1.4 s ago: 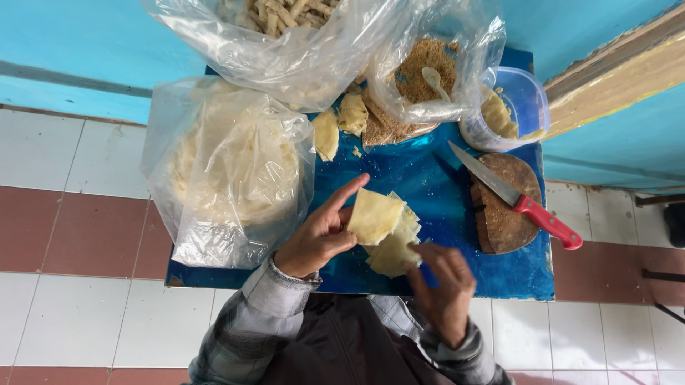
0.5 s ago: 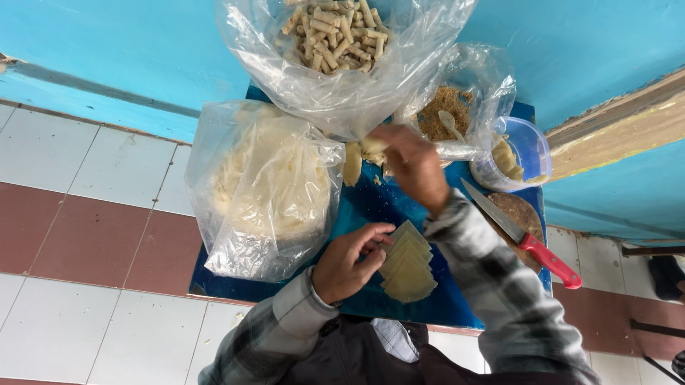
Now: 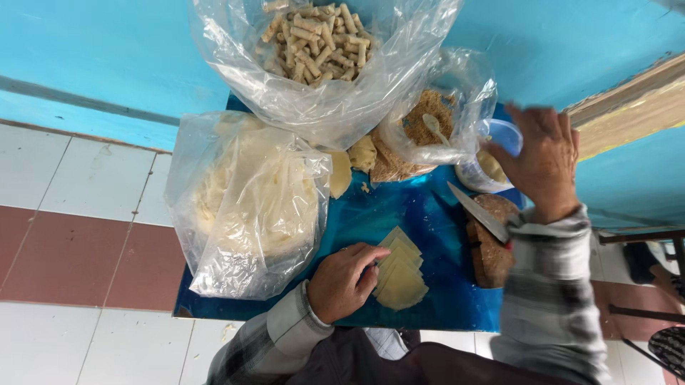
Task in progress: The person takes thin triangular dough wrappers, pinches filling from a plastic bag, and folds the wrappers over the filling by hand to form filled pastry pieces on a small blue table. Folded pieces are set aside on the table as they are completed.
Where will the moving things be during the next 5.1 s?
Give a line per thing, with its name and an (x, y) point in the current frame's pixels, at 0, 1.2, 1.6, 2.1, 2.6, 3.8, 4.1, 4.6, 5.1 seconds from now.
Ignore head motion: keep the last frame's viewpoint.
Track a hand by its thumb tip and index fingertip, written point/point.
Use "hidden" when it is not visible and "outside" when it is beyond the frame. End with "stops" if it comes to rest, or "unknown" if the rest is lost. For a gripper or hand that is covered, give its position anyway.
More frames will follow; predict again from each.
small plastic spoon: (433, 127) (433, 127) (433, 127) (433, 127) (433, 127) (433, 127) (433, 127) (433, 127) (424, 112)
left hand: (375, 269)/(386, 251) (384, 305)/(396, 290) (387, 313)/(395, 287) (385, 319)/(395, 293) (387, 321)/(396, 294) (391, 323)/(401, 294) (387, 318)/(397, 293) (383, 311)/(394, 290) (388, 310)/(394, 292)
right hand: (484, 145)/(506, 106) (467, 171)/(478, 151) (441, 278)/(420, 260) (423, 277)/(399, 264) (430, 263)/(402, 241) (438, 229)/(398, 210) (433, 243)/(405, 219) (464, 196)/(481, 173) (423, 115)/(439, 118)

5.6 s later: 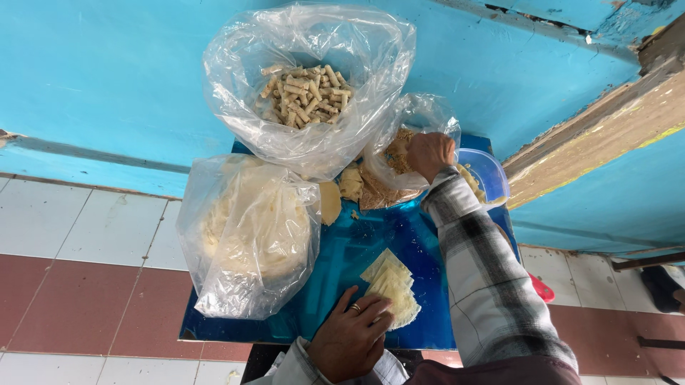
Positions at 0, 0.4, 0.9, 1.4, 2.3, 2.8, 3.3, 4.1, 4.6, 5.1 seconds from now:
small plastic spoon: (402, 153) (400, 151) (424, 191) (423, 177) (419, 160) (402, 156) (428, 158) (417, 253) (396, 297) (394, 301)
left hand: (383, 341)/(388, 320) (379, 335)/(385, 317) (370, 319)/(378, 306) (367, 316)/(373, 303) (370, 316)/(375, 303) (371, 317)/(376, 304) (366, 316)/(372, 302) (364, 305)/(373, 293) (384, 302)/(379, 277) (382, 311)/(381, 283)
right hand: (412, 145)/(418, 154) (403, 153)/(405, 161) (437, 192)/(439, 207) (438, 166)/(435, 177) (432, 161)/(429, 169) (416, 151)/(414, 155) (442, 160)/(441, 164) (438, 255)/(436, 254) (413, 300)/(415, 292) (422, 310)/(413, 295)

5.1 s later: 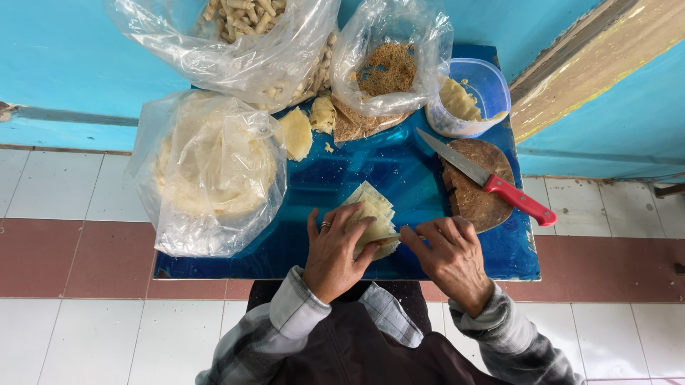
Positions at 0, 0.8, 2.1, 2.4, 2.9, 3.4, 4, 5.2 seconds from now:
small plastic spoon: (386, 237) (382, 241) (381, 79) stops
triangular dough wrapper: (380, 238) (380, 238) (380, 238) (374, 243) (370, 241) (371, 242) (371, 241) (365, 232)
left hand: (375, 248)/(372, 220) (366, 259)/(364, 235) (360, 261)/(353, 253) (362, 262)/(351, 252) (359, 255)/(351, 247) (367, 269)/(368, 254) (365, 247)/(363, 243) (363, 231)/(358, 231)
right hand: (416, 244)/(405, 229) (414, 245)/(404, 230) (399, 153)/(409, 140) (398, 247)/(406, 235) (386, 249)/(394, 240) (383, 265)/(382, 244) (377, 249)/(378, 240) (373, 243)/(374, 232)

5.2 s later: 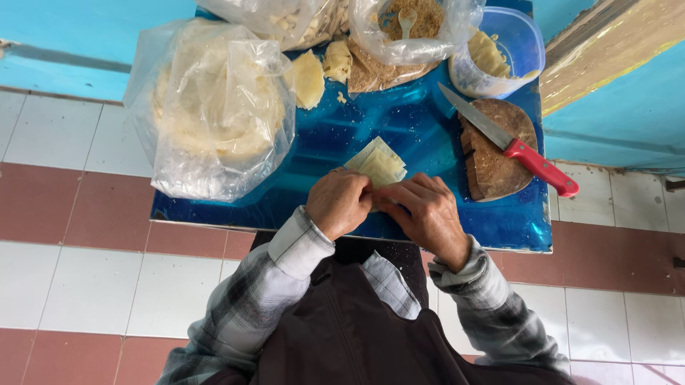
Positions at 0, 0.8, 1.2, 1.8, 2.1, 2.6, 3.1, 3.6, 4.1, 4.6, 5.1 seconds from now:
triangular dough wrapper: (374, 192) (379, 184) (378, 173) (380, 152) (381, 167) (371, 166) hidden hidden hidden hidden hidden
triangular dough wrapper: hidden (372, 200) (372, 200) (372, 200) (372, 200) (372, 200) (376, 181) (368, 183) (370, 186) (373, 184) (376, 185)
left hand: (370, 194)/(365, 194) (370, 196)/(368, 191) (370, 181)/(369, 173) (368, 164)/(369, 157) (371, 164)/(362, 162) (372, 175)/(368, 165) outside (366, 216)/(364, 203) (363, 218)/(364, 206) (361, 219)/(363, 207) (359, 221)/(360, 213)
right hand: (380, 206)/(383, 194) (386, 194)/(384, 185) (386, 187)/(383, 177) (386, 172)/(382, 148) (380, 180)/(383, 159) (376, 176)/(384, 155) (401, 179)/(403, 160) (385, 187)/(383, 171) (386, 192)/(383, 183) (384, 183)/(384, 168) (409, 145)/(406, 134)

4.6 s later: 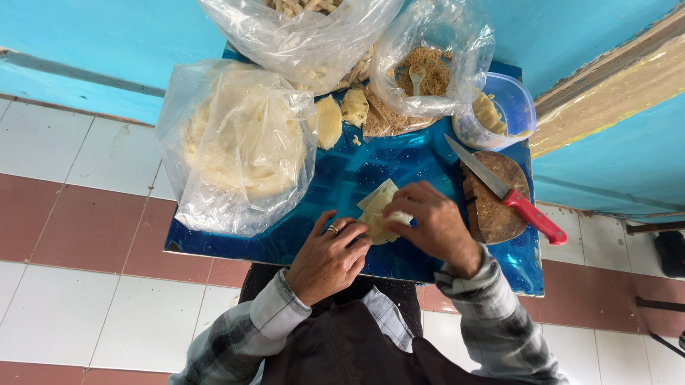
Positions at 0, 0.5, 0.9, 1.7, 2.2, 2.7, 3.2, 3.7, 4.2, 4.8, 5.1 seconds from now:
small plastic spoon: (416, 78) (416, 78) (416, 78) (422, 76) (426, 74) (450, 69) (429, 158) (396, 218) stops
left hand: (363, 254)/(366, 243) (361, 255)/(363, 248) (359, 255)/(360, 246) (363, 260)/(363, 249) (359, 253)/(360, 248) (354, 243)/(355, 239) (356, 220)/(358, 210) (374, 216)/(367, 191) (373, 225)/(373, 196) (364, 237)/(363, 227) (367, 241)/(368, 229)
right hand: (386, 220)/(387, 206) (413, 187)/(411, 177) (424, 80)/(434, 77) (447, 58)/(448, 68) (442, 77)/(440, 82) (461, 75)/(455, 78) (447, 154)/(445, 151) (405, 215)/(406, 210) (417, 221)/(409, 212) (417, 223)/(408, 214) (420, 223)/(414, 215)

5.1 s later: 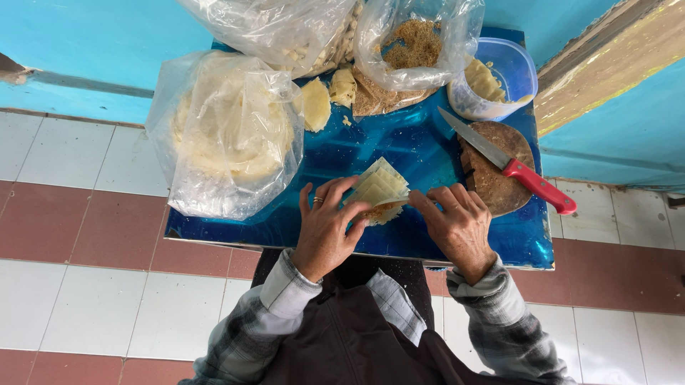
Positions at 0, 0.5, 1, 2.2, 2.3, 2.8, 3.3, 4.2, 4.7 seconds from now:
small plastic spoon: (390, 202) (389, 200) (435, 82) (405, 55) stops
left hand: (368, 224)/(367, 211) (365, 223)/(366, 212) (365, 226)/(367, 210) (356, 218)/(348, 217) (357, 218)/(351, 218) (372, 219)/(372, 209) (365, 223)/(372, 211) (369, 212)/(367, 210) (367, 215)/(366, 213)
right hand: (420, 202)/(413, 194) (416, 200)/(412, 192) (462, 92)/(462, 105) (395, 208)/(407, 198) (394, 209)/(404, 200) (385, 216)/(394, 201) (379, 232)/(382, 211) (375, 211)/(380, 202) (389, 228)/(392, 211)

